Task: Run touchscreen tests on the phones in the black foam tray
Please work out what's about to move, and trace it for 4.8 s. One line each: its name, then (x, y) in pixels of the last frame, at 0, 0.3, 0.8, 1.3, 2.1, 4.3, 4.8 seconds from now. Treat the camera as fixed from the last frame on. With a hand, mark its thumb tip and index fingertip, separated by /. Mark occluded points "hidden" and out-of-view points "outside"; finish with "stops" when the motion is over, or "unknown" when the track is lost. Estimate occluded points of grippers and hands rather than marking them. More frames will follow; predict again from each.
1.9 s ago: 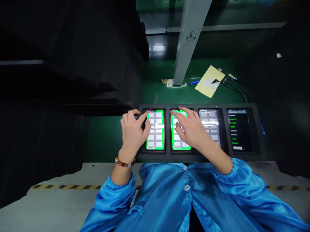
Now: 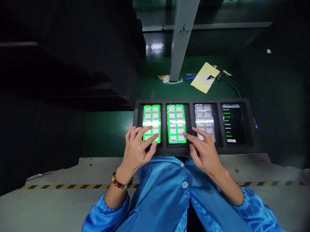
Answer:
left hand: (154, 141)/(158, 136) (138, 136)/(145, 130) (146, 134)/(151, 126) (158, 132)/(161, 124) (153, 125)/(155, 119) (143, 127)/(147, 122) (145, 128)/(149, 125)
right hand: (193, 146)/(183, 135) (175, 140)/(167, 129) (179, 138)/(171, 127) (190, 134)/(182, 123) (184, 125)/(176, 117) unknown

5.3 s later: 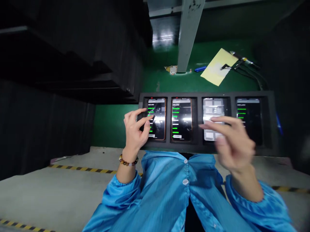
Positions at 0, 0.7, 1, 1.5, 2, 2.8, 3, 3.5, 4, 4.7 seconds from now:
left hand: (148, 121)/(153, 118) (148, 119)/(153, 112) (147, 119)/(150, 108) (199, 121)/(207, 110) (207, 125)/(207, 113) (213, 154)/(218, 143) (220, 157)/(228, 145) (216, 131)/(226, 122) (218, 109)/(224, 100) (204, 110)/(208, 101)

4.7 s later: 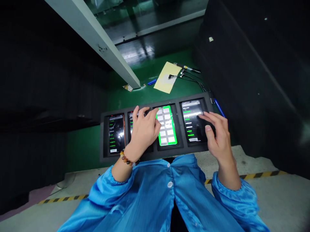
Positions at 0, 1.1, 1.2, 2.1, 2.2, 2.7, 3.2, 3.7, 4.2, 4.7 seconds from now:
left hand: (155, 120)/(159, 110) (163, 157)/(171, 147) (160, 154)/(168, 144) (165, 141)/(171, 133) (169, 141)/(176, 132) (165, 135)/(171, 127) (161, 131)/(170, 123) (161, 124)/(167, 115) (121, 129)/(124, 118) (103, 135)/(101, 124)
right hand: (206, 127)/(203, 113) (207, 126)/(203, 113) (207, 126)/(203, 113) (206, 126)/(203, 113) (206, 126)/(203, 113) (206, 126)/(203, 113) (207, 126)/(203, 113) (207, 126)/(204, 113) (184, 132)/(178, 120) (172, 133)/(166, 123)

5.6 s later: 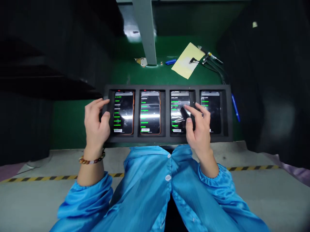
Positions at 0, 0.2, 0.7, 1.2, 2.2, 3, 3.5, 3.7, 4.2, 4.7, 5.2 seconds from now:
left hand: (107, 112)/(108, 101) (110, 114)/(115, 109) (113, 116)/(121, 109) (112, 114)/(117, 103) (112, 114)/(120, 105) (114, 115)/(123, 108) (117, 114)/(122, 102) (118, 113)/(122, 102) (106, 114)/(114, 105) (112, 115)/(117, 105) (112, 118)/(120, 109)
right hand: (189, 120)/(184, 107) (178, 126)/(168, 115) (161, 126)/(149, 117) (160, 126)/(150, 116) (188, 107)/(182, 97) (189, 116)/(181, 109) (185, 105)/(181, 95) (187, 108)/(181, 98) (182, 114)/(174, 104) (184, 116)/(176, 105) (168, 121)/(158, 111)

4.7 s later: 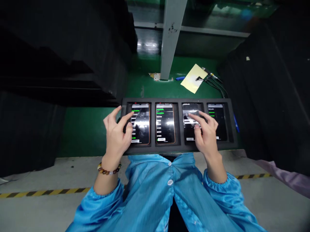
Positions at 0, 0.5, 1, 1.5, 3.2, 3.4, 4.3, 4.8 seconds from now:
left hand: (129, 123)/(134, 113) (130, 126)/(137, 118) (137, 126)/(139, 114) (140, 126)/(143, 114) (132, 130)/(126, 114) (133, 134)/(125, 115) (133, 121)/(129, 109) (126, 123)/(130, 117)
right hand: (196, 126)/(188, 116) (182, 130)/(172, 120) (197, 128)/(199, 115) (200, 130)/(198, 118) (190, 144)/(186, 132) (191, 150)/(185, 137) (197, 130)/(193, 119) (175, 134)/(167, 122)

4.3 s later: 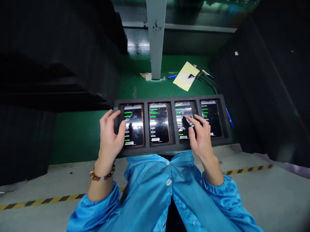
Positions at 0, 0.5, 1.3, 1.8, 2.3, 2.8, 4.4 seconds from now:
left hand: (125, 123)/(121, 111) (118, 126)/(122, 119) (135, 122)/(128, 108) (130, 117)/(122, 104) (142, 113)/(136, 96) (139, 114)/(131, 98) (128, 111)/(125, 102)
right hand: (191, 128)/(186, 117) (168, 133)/(160, 122) (192, 116)/(190, 106) (193, 117)/(191, 108) (193, 117)/(191, 110) (193, 118)/(191, 111) (166, 121)/(164, 114)

